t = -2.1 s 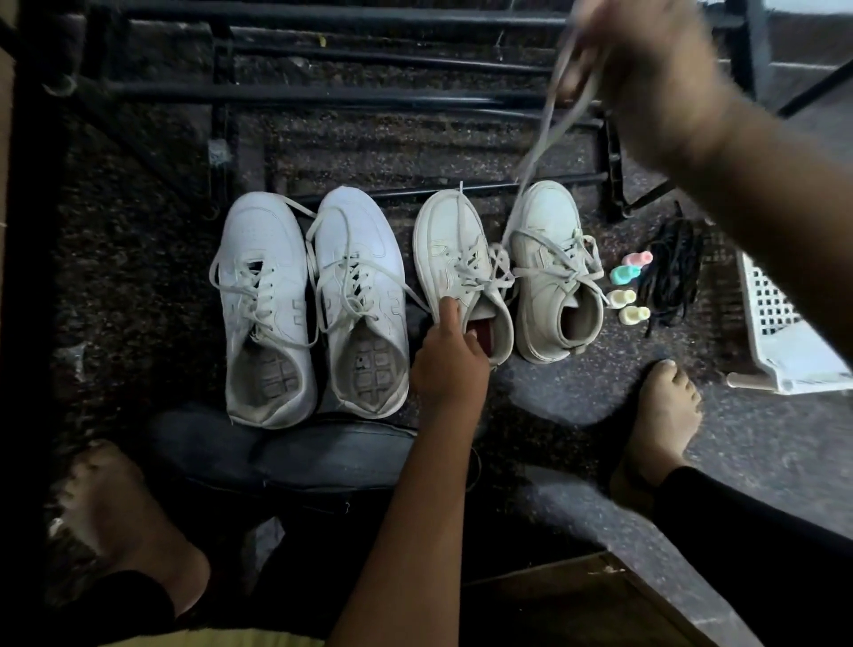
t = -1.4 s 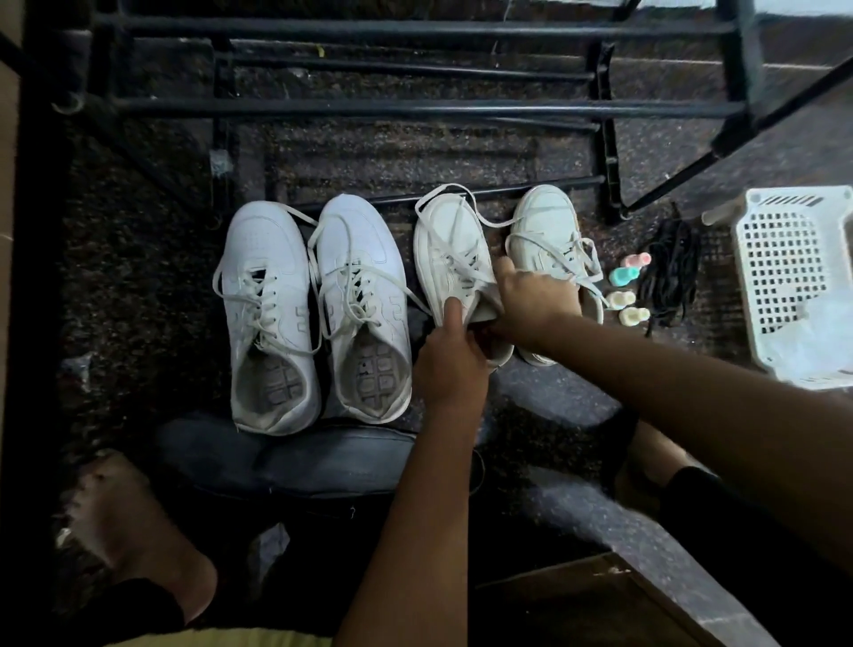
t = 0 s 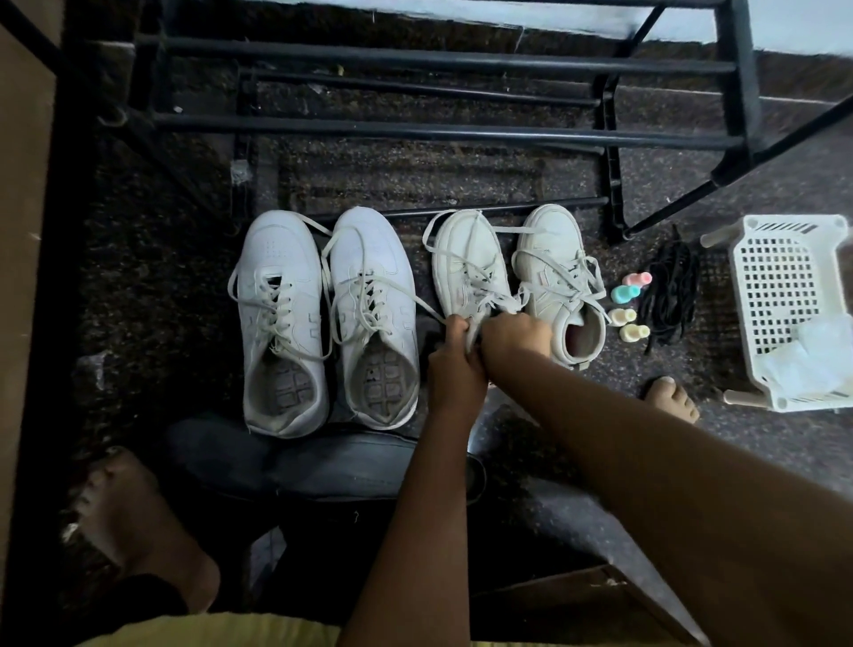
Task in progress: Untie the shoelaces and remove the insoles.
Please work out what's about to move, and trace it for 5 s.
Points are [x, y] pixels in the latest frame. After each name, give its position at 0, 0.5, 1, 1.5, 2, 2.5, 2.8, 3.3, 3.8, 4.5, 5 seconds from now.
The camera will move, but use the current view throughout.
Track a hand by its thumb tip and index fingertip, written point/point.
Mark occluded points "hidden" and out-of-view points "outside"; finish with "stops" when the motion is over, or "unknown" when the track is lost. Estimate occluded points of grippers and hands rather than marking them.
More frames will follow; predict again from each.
pink insole: hidden hidden hidden hidden hidden [489, 335] [485, 331] [488, 348] [605, 412] [451, 457] [439, 456]
left hand: [476, 340]/[474, 331] [479, 349]/[471, 331] [476, 341]/[470, 332] [484, 347]/[476, 340] [484, 342]/[481, 325] [460, 339]/[454, 310] [451, 347]/[443, 318] [451, 337]/[453, 341] [451, 344]/[450, 326] [490, 279]/[493, 268] [586, 352]/[580, 312]
right hand: [491, 339]/[490, 332] [493, 347]/[500, 344] [467, 332]/[471, 336] [508, 330]/[503, 329] [495, 333]/[498, 324] [498, 328]/[495, 326] [493, 315]/[500, 328] [516, 363]/[504, 374] [668, 445]/[657, 443] [514, 434]/[491, 423] [609, 288]/[604, 280]

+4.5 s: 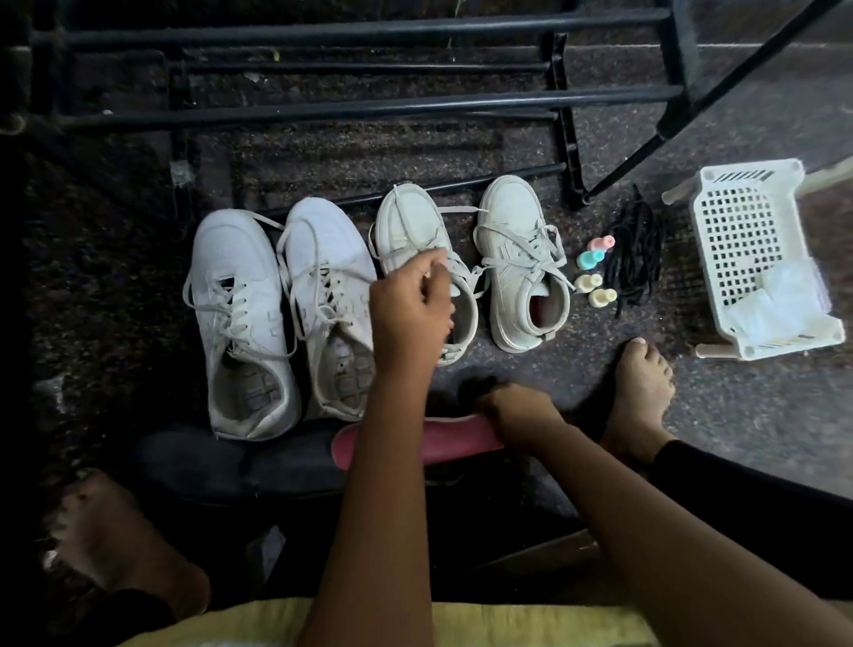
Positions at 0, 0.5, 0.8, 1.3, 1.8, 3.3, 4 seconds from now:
left hand: [440, 258]/[445, 246] [550, 322]/[541, 283] [539, 336]/[535, 303] [518, 328]/[526, 307] [518, 322]/[525, 304] [525, 315]/[526, 309] [520, 324]/[519, 317]
right hand: [489, 410]/[468, 403] [566, 255]/[562, 247] [502, 272]/[507, 250] [597, 270]/[579, 260] [646, 284]/[628, 278] [554, 300]/[531, 289] [525, 315]/[523, 295]

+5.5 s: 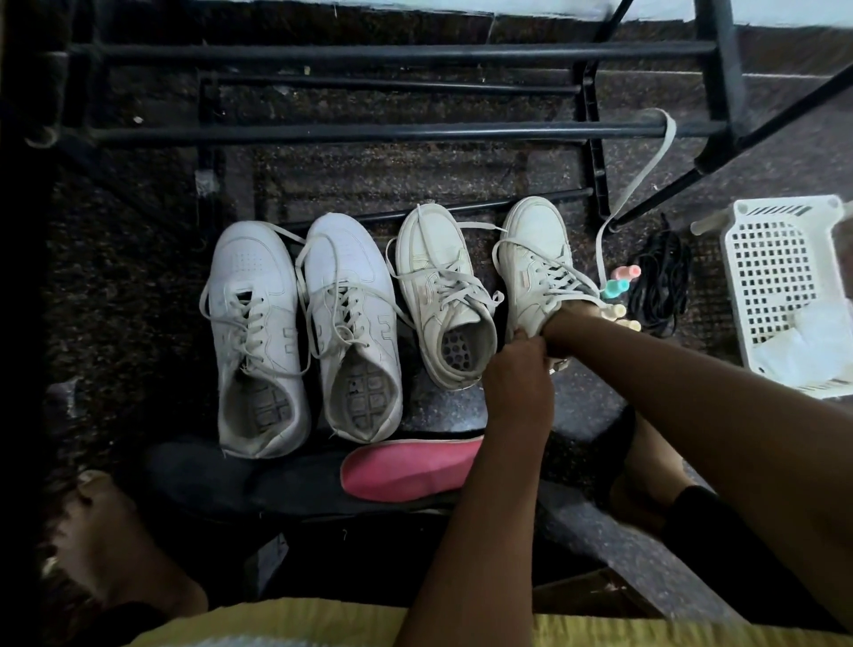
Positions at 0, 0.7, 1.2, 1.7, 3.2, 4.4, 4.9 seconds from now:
right hand: [540, 340]/[543, 303] [530, 323]/[533, 285] [568, 334]/[567, 332] [652, 399]/[654, 389] [662, 403]/[664, 391] [598, 350]/[600, 343] [639, 385]/[637, 376]

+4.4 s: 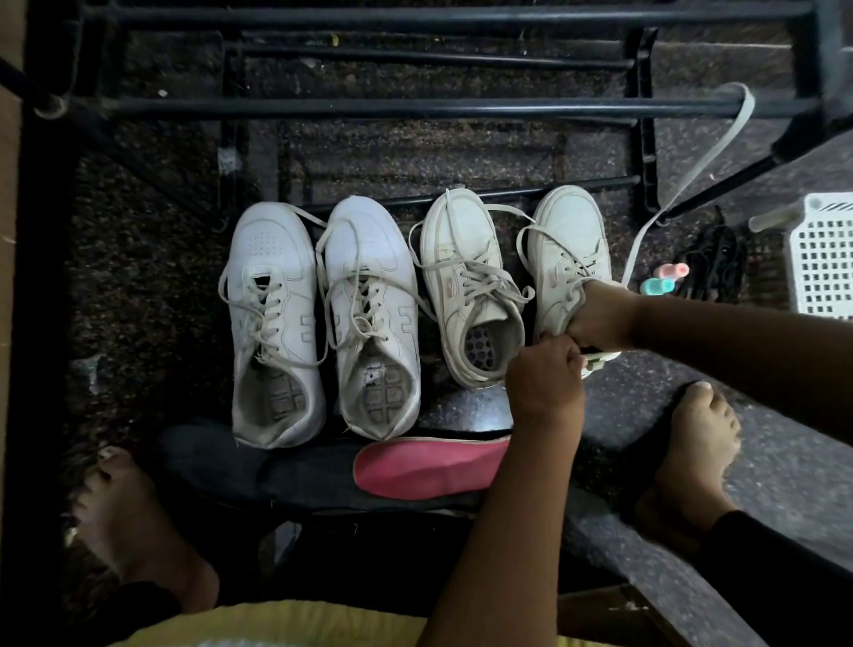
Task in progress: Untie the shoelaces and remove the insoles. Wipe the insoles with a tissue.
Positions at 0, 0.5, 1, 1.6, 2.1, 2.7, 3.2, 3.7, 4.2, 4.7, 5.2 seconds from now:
small cream sneaker: [572, 272] [575, 273] [585, 287] [587, 288] [584, 285] [587, 284] [589, 297] stops
pink insole: hidden hidden hidden [609, 345] [620, 344] [709, 471] outside [571, 466] [573, 448] [582, 471] [582, 471]
white tissue: outside outside outside outside outside outside outside outside outside outside [841, 362]
left hand: [576, 352]/[576, 353] [561, 351]/[564, 348] [596, 409]/[599, 427] [576, 357]/[580, 355] [578, 360]/[581, 369] [577, 361]/[577, 368] [496, 402]/[547, 422] [482, 451]/[482, 437] [475, 450]/[453, 419] [463, 467]/[451, 443] [452, 466]/[446, 444]
right hand: [633, 354]/[636, 347] [676, 394]/[675, 384] [703, 405]/[710, 398] [596, 352]/[610, 349] [620, 359]/[628, 369] [684, 511]/[713, 513] outside [676, 477]/[691, 483] [658, 461]/[669, 473] outside [821, 378]/[846, 364]

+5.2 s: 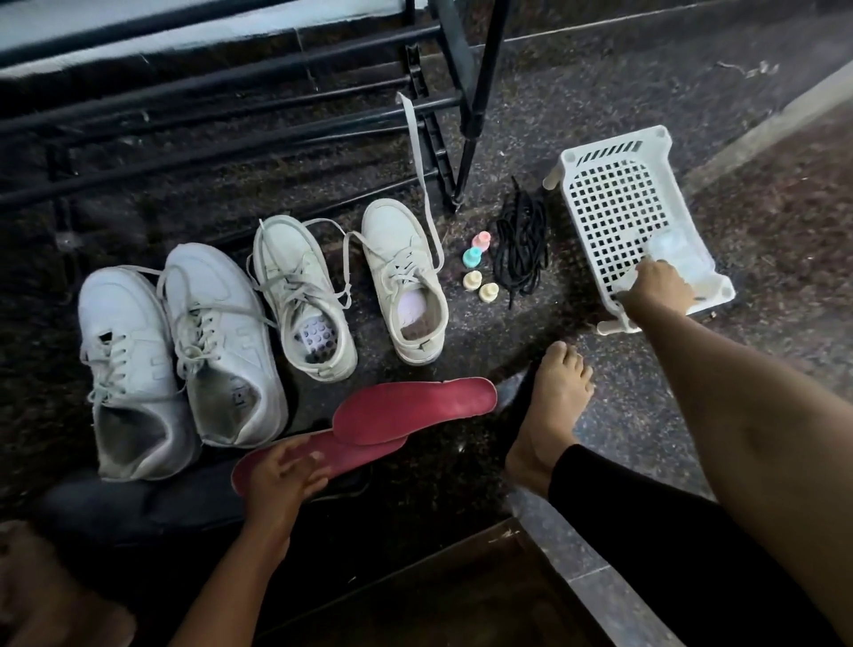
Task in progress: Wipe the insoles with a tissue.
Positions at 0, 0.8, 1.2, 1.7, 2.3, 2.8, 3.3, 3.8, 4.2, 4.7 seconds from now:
white tissue: [637, 280] [424, 359] [234, 542] [180, 563] hidden hidden hidden hidden hidden hidden
dark grey insole: [131, 508] [131, 508] [107, 519] [98, 510] outside hidden hidden hidden hidden hidden
left hand: [315, 454]/[312, 437] [211, 542]/[210, 532] [134, 533]/[149, 523] [72, 527]/[75, 528] outside unknown
right hand: [622, 297]/[639, 280] [438, 358]/[433, 354] [248, 525]/[245, 515] [195, 544]/[184, 532] unknown

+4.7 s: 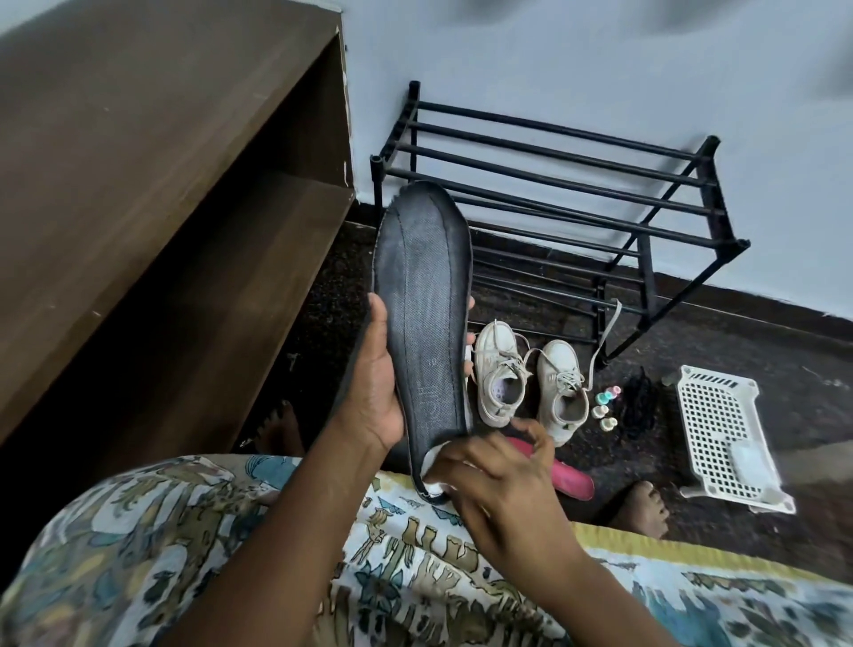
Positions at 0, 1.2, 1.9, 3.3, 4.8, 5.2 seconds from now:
white tissue: [436, 468] [439, 328] [456, 368] [428, 211] [478, 456] [471, 472]
dark grey insole: [426, 336] [447, 356] [421, 311] [434, 350] [363, 443] [362, 450]
left hand: [381, 299]/[469, 310] [402, 307]/[471, 320] [362, 290]/[451, 291] [384, 300]/[450, 308] [363, 465]/[371, 448] [368, 478]/[359, 477]
right hand: [454, 485]/[424, 478] [446, 341]/[423, 315] [448, 373]/[435, 352] [437, 221]/[418, 197] [471, 455]/[471, 457] [465, 467]/[471, 465]

